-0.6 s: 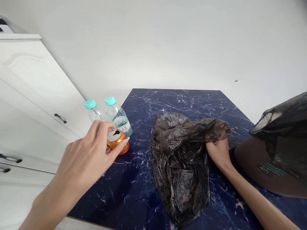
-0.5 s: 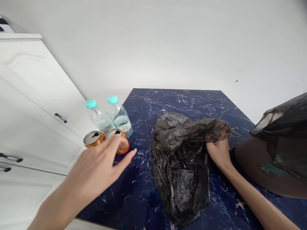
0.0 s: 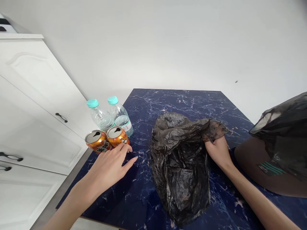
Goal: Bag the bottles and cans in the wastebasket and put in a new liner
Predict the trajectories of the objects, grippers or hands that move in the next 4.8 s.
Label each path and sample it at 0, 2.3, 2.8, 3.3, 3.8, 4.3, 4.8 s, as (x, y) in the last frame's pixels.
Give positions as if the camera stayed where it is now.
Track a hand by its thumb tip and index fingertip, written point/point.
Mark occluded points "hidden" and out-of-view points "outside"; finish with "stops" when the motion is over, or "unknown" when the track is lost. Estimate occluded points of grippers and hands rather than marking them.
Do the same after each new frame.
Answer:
loose black plastic bag: (182, 164) (199, 219) (178, 185) (183, 160) (182, 160) (184, 164) (183, 163)
left hand: (135, 156)/(131, 154) (164, 156)/(157, 153) (168, 133)/(165, 132) (158, 113)/(154, 109) (153, 118)/(150, 116) (151, 119)/(149, 117) (151, 120)/(149, 118)

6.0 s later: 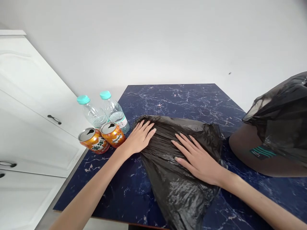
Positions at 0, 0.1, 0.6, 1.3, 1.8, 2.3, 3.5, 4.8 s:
loose black plastic bag: (180, 166) (182, 166) (186, 160) (191, 147) (190, 147) (180, 147) (182, 149) (188, 163)
left hand: (154, 132)/(154, 124) (151, 136)/(152, 130) (145, 159)/(152, 155) (141, 153)/(139, 154) (146, 138)/(145, 131) (165, 156)/(169, 143) (153, 143)/(151, 136) (168, 159)/(171, 145)
right hand: (177, 160)/(171, 142) (184, 163)/(176, 142) (188, 227)/(174, 206) (216, 125)/(216, 117) (180, 160)/(175, 136) (180, 154)/(178, 136) (201, 169)/(198, 149) (220, 185)/(206, 158)

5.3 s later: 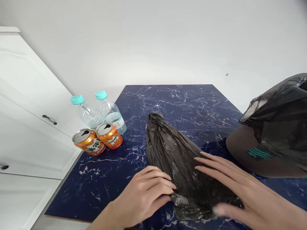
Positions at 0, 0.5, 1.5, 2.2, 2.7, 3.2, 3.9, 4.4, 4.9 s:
loose black plastic bag: (185, 167) (174, 165) (159, 137) (186, 123) (194, 119) (204, 113) (216, 112) (220, 111) (220, 111)
left hand: (172, 197)/(175, 198) (140, 163)/(139, 174) (153, 166)/(156, 150) (164, 128)/(166, 129) (165, 130)/(167, 132) (165, 131)/(167, 133) stops

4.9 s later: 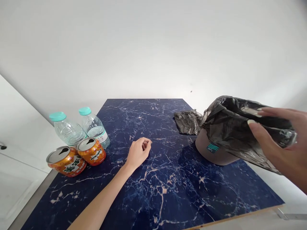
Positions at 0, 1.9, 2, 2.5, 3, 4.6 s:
clear plastic bottle with teal cap: (95, 128) (95, 128) (95, 128) (95, 128) (95, 128) (147, 101)
left hand: (150, 142)/(152, 145) (123, 123)/(129, 120) (118, 114)/(128, 112) (125, 83)/(136, 89) (120, 86)/(126, 90) (140, 109)/(146, 86)

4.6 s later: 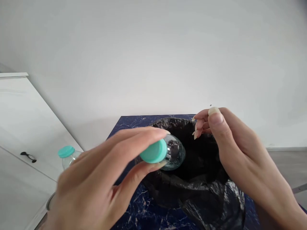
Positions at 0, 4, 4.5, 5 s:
clear plastic bottle with teal cap: (166, 152) (183, 175) stops
orange soda can: (95, 196) (95, 196) (128, 174) (159, 155)
left hand: (158, 168)/(166, 141) (107, 175)/(105, 158) unknown
right hand: (209, 115)/(197, 128) (193, 125)/(188, 130) (203, 124)/(196, 128) (237, 108)/(218, 117)

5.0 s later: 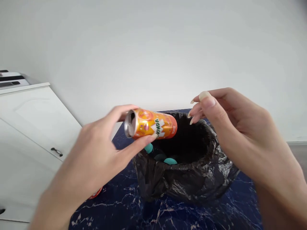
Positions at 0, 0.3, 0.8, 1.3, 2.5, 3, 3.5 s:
orange soda can: (149, 148) (164, 136) (166, 151) (166, 151) hidden hidden hidden
orange soda can: (95, 193) (95, 193) (95, 193) (89, 186) (174, 148) stops
right hand: (198, 101)/(192, 110) (208, 93)/(199, 106) (187, 107)/(185, 113) (175, 118)/(178, 119) (185, 107)/(186, 111) (199, 108)/(201, 109) (193, 115)/(190, 121)

